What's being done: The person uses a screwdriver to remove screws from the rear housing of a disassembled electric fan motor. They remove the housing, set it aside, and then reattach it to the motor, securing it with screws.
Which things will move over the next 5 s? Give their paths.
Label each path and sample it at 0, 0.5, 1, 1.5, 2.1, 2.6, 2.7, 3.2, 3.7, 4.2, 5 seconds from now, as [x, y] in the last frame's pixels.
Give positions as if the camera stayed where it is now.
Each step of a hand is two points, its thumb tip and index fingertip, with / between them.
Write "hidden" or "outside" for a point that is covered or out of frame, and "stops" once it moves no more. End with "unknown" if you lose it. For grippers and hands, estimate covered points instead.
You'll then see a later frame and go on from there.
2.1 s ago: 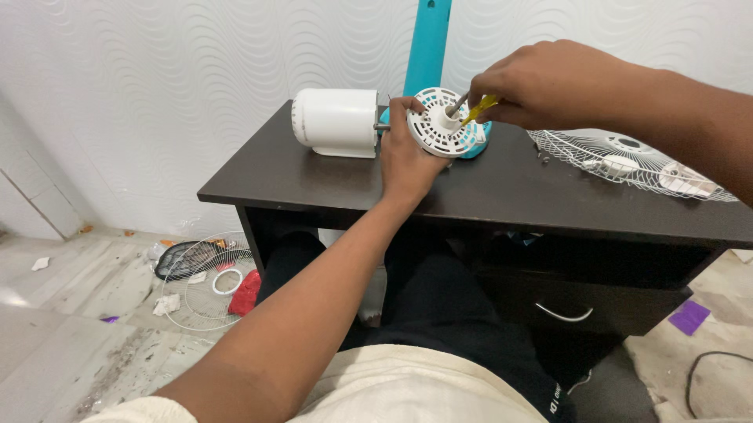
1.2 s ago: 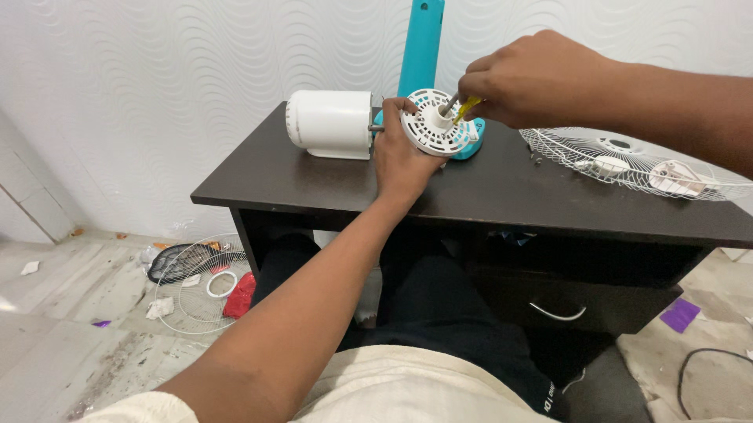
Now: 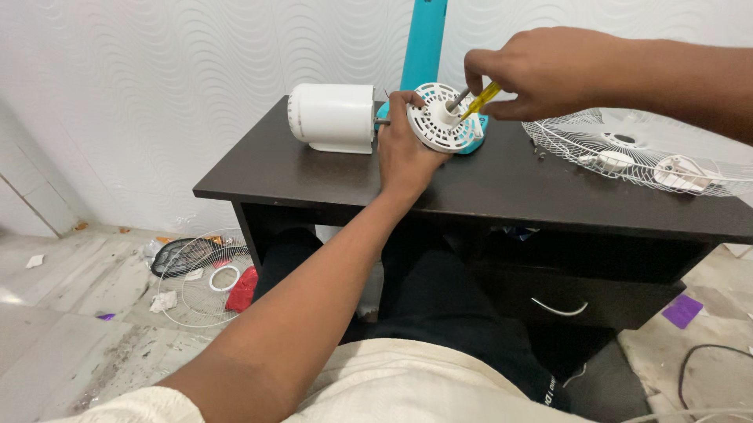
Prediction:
yellow-handled screwdriver: [484, 98] [474, 113] [479, 103] [478, 100] [492, 109] [482, 116] [482, 115] [489, 112] [499, 87] [459, 79] [455, 83]
right hand: [487, 113]/[482, 83] [485, 111]/[505, 100] [487, 112]/[493, 94] [485, 112]/[484, 90] [498, 121]/[499, 102] [488, 112]/[510, 109] [487, 115]/[507, 107] [496, 122]/[499, 108] [482, 99]/[504, 88] [474, 79]/[467, 68] [470, 89]/[460, 76]

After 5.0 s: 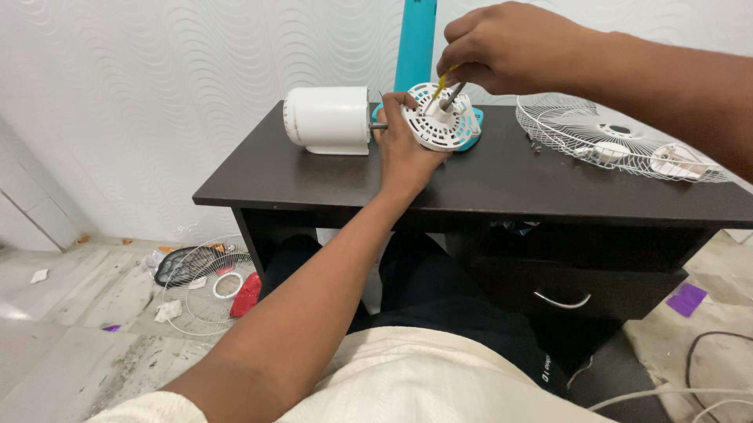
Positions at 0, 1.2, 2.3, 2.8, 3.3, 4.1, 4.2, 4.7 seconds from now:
yellow-handled screwdriver: [444, 81] [445, 92] [475, 104] [478, 105] [483, 104] [490, 102] [489, 102] [479, 117]
right hand: [459, 86]/[449, 73] [454, 88]/[466, 77] [484, 102]/[484, 97] [489, 99]/[489, 92] [490, 117]/[488, 100] [491, 120]/[495, 93] [491, 118]/[490, 91] [490, 120]/[506, 110]

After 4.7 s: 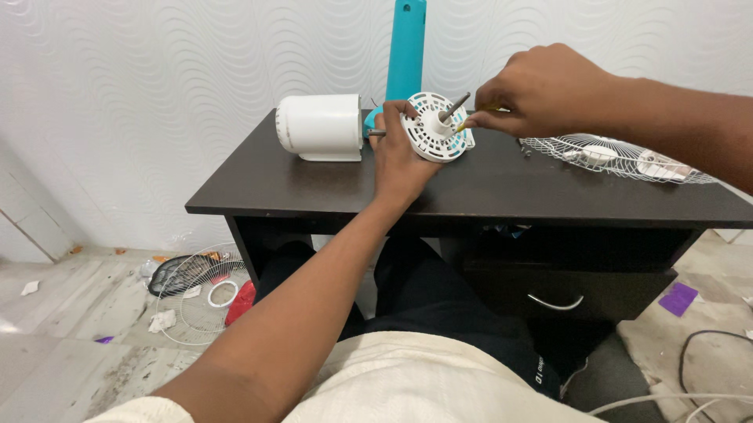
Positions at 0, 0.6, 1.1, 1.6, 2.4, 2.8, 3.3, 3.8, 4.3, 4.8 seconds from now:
yellow-handled screwdriver: [469, 122] [470, 116] [471, 125] [464, 124] [463, 126] [478, 120] [487, 124] [512, 169] [518, 173] [518, 173]
left hand: [461, 152]/[410, 113] [455, 151]/[407, 111] [457, 150]/[408, 112] [459, 151]/[409, 112] [460, 152]/[409, 112] [458, 149]/[409, 111] [459, 150]/[410, 111] [449, 152]/[402, 110] stops
right hand: [480, 126]/[496, 116] [481, 125]/[485, 103] [471, 124]/[490, 116] [465, 127]/[485, 114] [461, 118]/[483, 113] [472, 137]/[476, 106] [474, 133]/[497, 126] [513, 180]/[534, 177] [531, 132]/[532, 119] [528, 146]/[522, 143]

